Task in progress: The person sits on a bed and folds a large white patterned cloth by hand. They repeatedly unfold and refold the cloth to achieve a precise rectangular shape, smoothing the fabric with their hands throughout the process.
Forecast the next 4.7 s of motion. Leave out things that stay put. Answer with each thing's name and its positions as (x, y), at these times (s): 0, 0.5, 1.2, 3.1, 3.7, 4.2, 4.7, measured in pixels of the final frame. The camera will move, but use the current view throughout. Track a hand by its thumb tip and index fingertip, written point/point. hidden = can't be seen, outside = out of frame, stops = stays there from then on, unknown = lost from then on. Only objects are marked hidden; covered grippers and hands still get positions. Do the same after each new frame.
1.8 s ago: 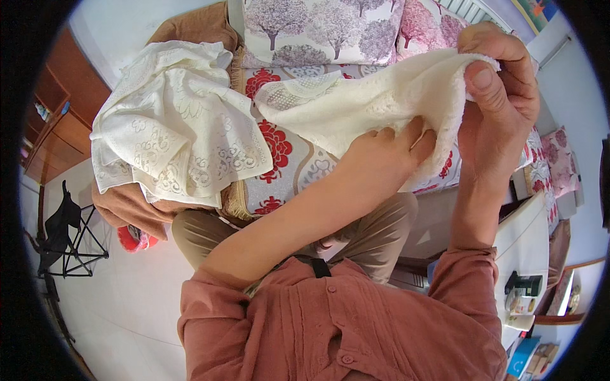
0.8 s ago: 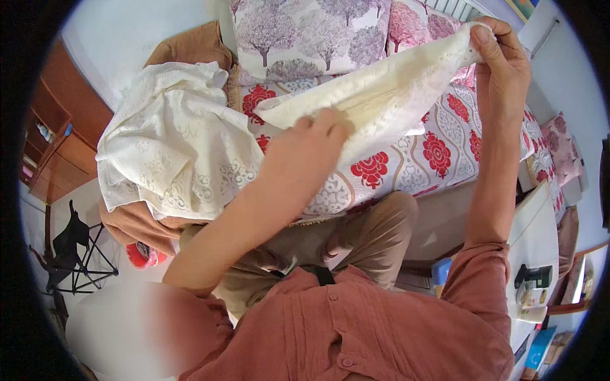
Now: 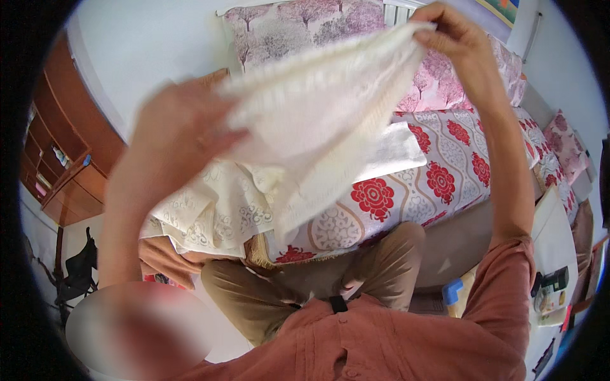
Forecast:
white floral lace cloth: (319, 119) (338, 186) (341, 179) (280, 70) (308, 211) (305, 198) (302, 199)
left hand: (235, 131)/(233, 105) (301, 262)/(300, 253) (266, 223)/(266, 201) (84, 137)/(75, 123) (273, 293)/(276, 273) (266, 179)/(258, 177) (257, 182)/(259, 183)
right hand: (419, 33)/(414, 25) (381, 114)/(372, 110) (416, 106)/(413, 99) (490, 34)/(484, 24) (377, 269)/(365, 264) (338, 161)/(342, 145) (326, 166)/(329, 153)

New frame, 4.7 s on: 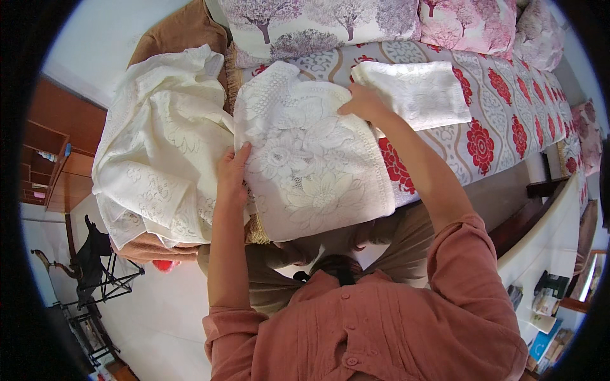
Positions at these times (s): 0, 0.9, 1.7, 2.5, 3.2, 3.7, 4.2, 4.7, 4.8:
white floral lace cloth: (310, 157) (268, 19) (319, 171) (320, 167) (315, 163) (316, 165) (334, 165) stops

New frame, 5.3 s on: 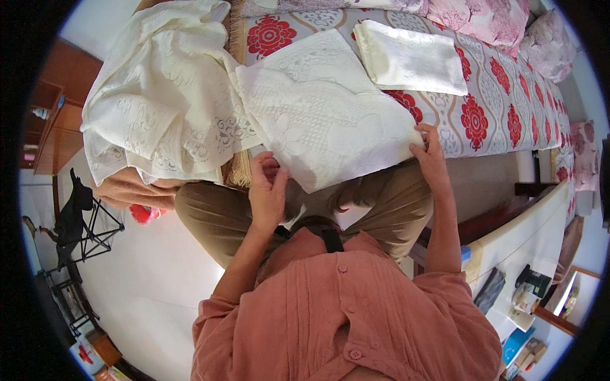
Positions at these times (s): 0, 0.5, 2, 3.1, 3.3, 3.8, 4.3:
white floral lace cloth: (324, 112) (324, 114) (306, 106) (304, 103) (299, 103) (307, 112) (307, 114)
left hand: (285, 169)/(274, 156) (296, 168)/(288, 164) (240, 115)/(247, 123) (254, 137)/(239, 130) (265, 136)/(256, 126) (255, 144)/(240, 129) (243, 135)/(240, 136)
right hand: (414, 145)/(418, 127) (415, 147)/(420, 132) (338, 59)/(343, 53) (358, 89)/(365, 70) (356, 89)/(355, 81) (362, 101)/(363, 79) (367, 102)/(368, 81)

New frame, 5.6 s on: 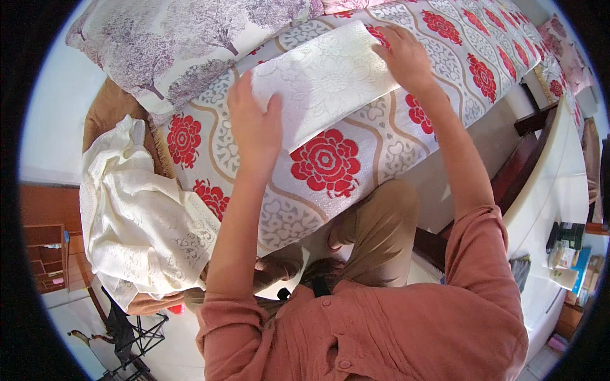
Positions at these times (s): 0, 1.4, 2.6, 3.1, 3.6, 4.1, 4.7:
white floral lace cloth: (324, 84) (377, 21) (446, 60) stops
white floral lace cloth: (316, 89) (316, 89) (248, 119) (242, 120) (258, 183) (257, 173) (206, 213)
left hand: (283, 94)/(257, 69) (261, 107)/(253, 86) (191, 129)/(180, 125) (191, 133)/(191, 127) (224, 266)/(221, 255) (309, 231)/(310, 221) (149, 296)/(143, 293)
right hand: (375, 50)/(375, 33) (403, 17)/(400, 11) (339, 118)/(337, 111) (344, 116)/(341, 109) (332, 171)/(331, 165) (348, 191)/(348, 182) (332, 201)/(336, 190)

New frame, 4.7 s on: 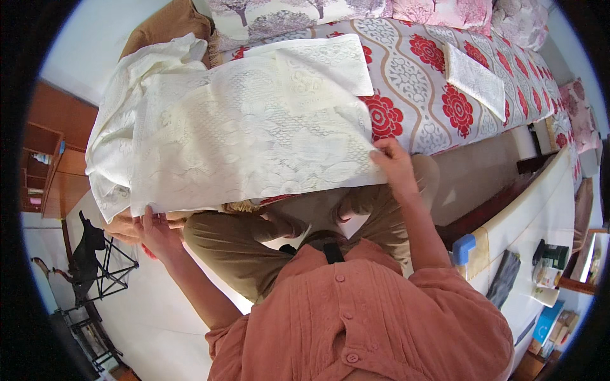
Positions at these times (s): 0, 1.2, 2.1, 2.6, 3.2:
white floral lace cloth: (253, 133) (287, 129) (272, 143) (269, 132) (295, 164)
left hand: (146, 209)/(138, 206) (228, 124)/(220, 107) (160, 122)/(150, 115) (166, 104)/(163, 99) (267, 129)/(268, 125)
right hand: (372, 154)/(376, 148) (389, 39)/(396, 30) (346, 72)/(342, 61) (363, 58)/(361, 48) (303, 129)/(273, 103)

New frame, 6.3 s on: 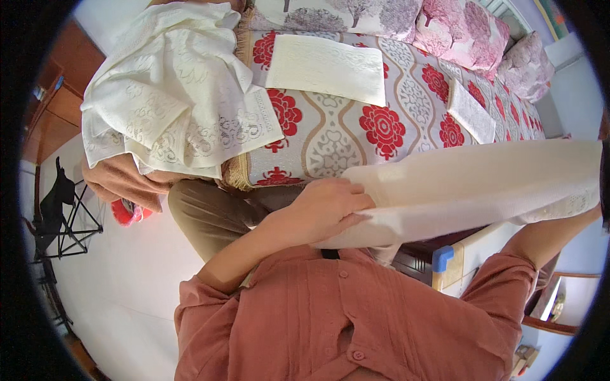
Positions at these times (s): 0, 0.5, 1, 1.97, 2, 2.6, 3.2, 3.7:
white floral lace cloth: (467, 189) (490, 193) (394, 105) (340, 119) (340, 120) (339, 125) (356, 128) (343, 123)
left hand: (358, 224)/(366, 213) (373, 223)/(397, 207) (267, 43)/(263, 31) (298, 188)/(303, 178) (297, 189)/(301, 179) (294, 189)/(296, 184) (244, 155)/(241, 128) (227, 117)/(221, 91)

